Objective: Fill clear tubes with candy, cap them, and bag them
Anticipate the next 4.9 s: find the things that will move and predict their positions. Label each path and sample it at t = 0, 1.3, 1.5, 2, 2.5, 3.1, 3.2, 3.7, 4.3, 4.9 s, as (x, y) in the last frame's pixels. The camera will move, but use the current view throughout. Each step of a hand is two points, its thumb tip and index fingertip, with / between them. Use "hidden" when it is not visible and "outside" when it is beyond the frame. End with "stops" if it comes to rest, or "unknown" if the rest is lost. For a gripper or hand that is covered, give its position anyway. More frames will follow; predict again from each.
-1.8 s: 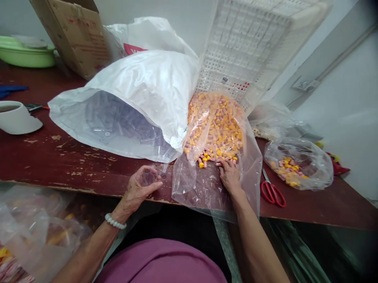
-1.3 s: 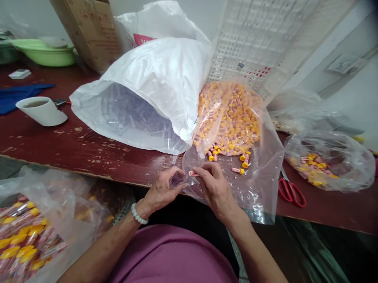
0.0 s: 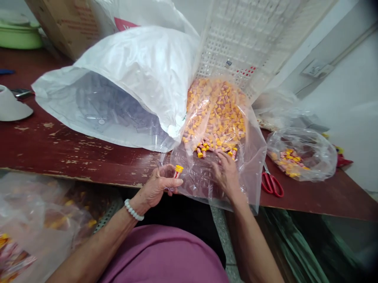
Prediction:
bunch of clear tubes: (171, 176) (177, 180) (174, 179) (181, 181) (181, 187) (180, 186) (171, 184) outside hidden hidden
yellow cap with candy: hidden hidden hidden (186, 171) (181, 181) hidden hidden hidden hidden hidden
left hand: (184, 182)/(178, 177) (188, 189)/(182, 181) (185, 189)/(182, 180) (191, 192)/(191, 184) (184, 195)/(184, 193) (182, 201)/(181, 194) (181, 201)/(182, 193) (13, 197)/outside outside (155, 142)/(154, 142)
right hand: (212, 166)/(213, 155) (206, 171)/(197, 159) (216, 161)/(213, 156) (188, 175)/(188, 170) (178, 196)/(179, 178) (171, 202)/(179, 172) (167, 209)/(178, 169) (160, 197)/(168, 164) (169, 189)/(165, 178) (165, 164)/(154, 156)

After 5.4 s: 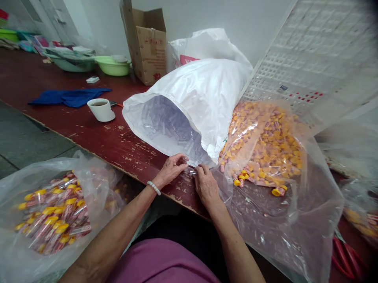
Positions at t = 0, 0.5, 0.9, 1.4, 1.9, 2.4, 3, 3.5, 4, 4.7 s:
bunch of clear tubes: (184, 163) (165, 170) (174, 176) (172, 177) (167, 173) (175, 177) (180, 177) (181, 180) (184, 179) (192, 187)
left hand: (187, 165)/(189, 161) (168, 171)/(165, 169) (175, 171)/(174, 167) (180, 173)/(184, 171) (175, 175)/(174, 168) (179, 175)/(183, 171) (184, 181)/(186, 170) (192, 190)/(190, 171) (195, 187)/(190, 171) (204, 199)/(202, 182)
right hand: (198, 175)/(193, 169) (197, 175)/(195, 169) (188, 177)/(187, 170) (193, 170)/(188, 160) (199, 160)/(197, 162) (183, 184)/(176, 174) (188, 179)/(192, 172) (186, 186)/(191, 178) (277, 183)/(277, 181) (256, 182)/(255, 178)

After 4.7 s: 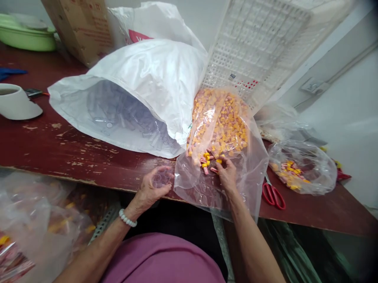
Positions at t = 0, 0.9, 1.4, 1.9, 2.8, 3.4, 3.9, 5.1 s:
bunch of clear tubes: (162, 178) (174, 195) (175, 189) (180, 189) (175, 196) (177, 190) (183, 194) (174, 188)
yellow cap with candy: (217, 162) (183, 188) (180, 181) hidden hidden hidden hidden hidden
left hand: (174, 185)/(171, 171) (181, 210)/(185, 201) (180, 205)/(188, 186) (182, 204)/(187, 189) (176, 210)/(186, 201) (183, 206)/(183, 186) (183, 211)/(190, 197) (175, 204)/(180, 191)
right hand: (217, 159)/(217, 156) (174, 215)/(179, 186) (216, 171)/(214, 168) (196, 195)/(188, 178) (175, 213)/(181, 183) (206, 165)/(205, 161) (196, 190)/(192, 183) (207, 164)/(205, 162)

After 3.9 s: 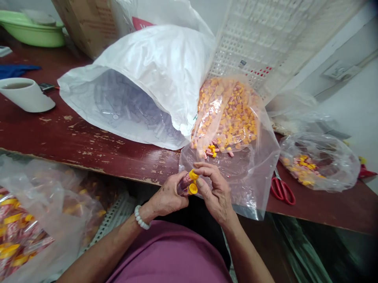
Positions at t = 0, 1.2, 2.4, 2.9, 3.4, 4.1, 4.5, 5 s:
bunch of clear tubes: (187, 184) (178, 178) (185, 195) (167, 184) outside hidden hidden hidden
left hand: (186, 200)/(193, 187) (179, 193)/(184, 180) (186, 205)/(194, 195) (177, 205)/(175, 200) outside outside (137, 126)/(144, 118) (167, 135)/(161, 123)
right hand: (199, 179)/(195, 172) (212, 156)/(209, 154) (185, 159)/(183, 145) (157, 215)/(160, 176) (151, 201)/(146, 186) (157, 199)/(151, 188) (168, 201)/(161, 189) (178, 197)/(172, 186)

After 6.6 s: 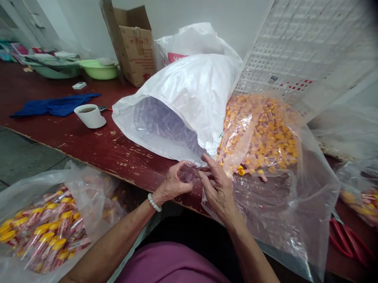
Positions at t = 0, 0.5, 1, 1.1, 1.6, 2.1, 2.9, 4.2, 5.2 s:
bunch of clear tubes: (188, 173) (191, 186) (194, 189) (194, 189) (195, 183) (193, 183) (194, 186) (201, 196) (207, 202)
yellow cap with candy: hidden hidden hidden hidden hidden hidden (249, 177) (206, 190) (211, 194)
left hand: (195, 184)/(197, 168) (196, 200)/(203, 184) (201, 202)/(204, 181) (200, 201)/(203, 180) (206, 192)/(198, 173) (207, 193)/(202, 176) (207, 198)/(201, 180) (214, 210)/(208, 191) (216, 216)/(213, 195)
right hand: (201, 174)/(203, 157) (196, 184)/(193, 176) (217, 180)/(224, 172) (216, 184)/(223, 176) (204, 198)/(203, 183) (243, 174)/(239, 170) (248, 183)/(252, 173) (241, 189)/(243, 186) (228, 220)/(221, 204)

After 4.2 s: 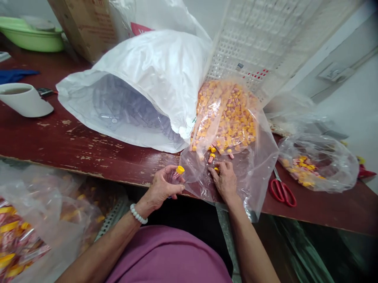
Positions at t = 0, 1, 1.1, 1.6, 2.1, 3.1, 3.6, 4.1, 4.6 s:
bunch of clear tubes: (175, 177) (181, 181) (180, 180) (173, 173) (180, 178) (175, 182) (177, 187) (172, 174) (182, 181)
yellow cap with candy: hidden (190, 180) (189, 179) (182, 172) hidden hidden hidden hidden hidden
yellow cap with candy: hidden hidden hidden hidden (192, 174) (175, 178) (177, 180) (172, 175) hidden
left hand: (187, 187)/(182, 172) (188, 192)/(186, 175) (188, 191)/(184, 174) (182, 183)/(178, 169) (188, 187)/(187, 172) (185, 189)/(183, 179) (186, 193)/(189, 185) (184, 183)/(179, 171) (189, 191)/(188, 178)
right hand: (212, 167)/(214, 164) (198, 193)/(192, 180) (197, 198)/(187, 180) (206, 155)/(206, 153) (188, 180)/(191, 175) (177, 199)/(188, 168) (184, 198)/(183, 174) (198, 156)/(200, 155) (189, 178)/(185, 170)

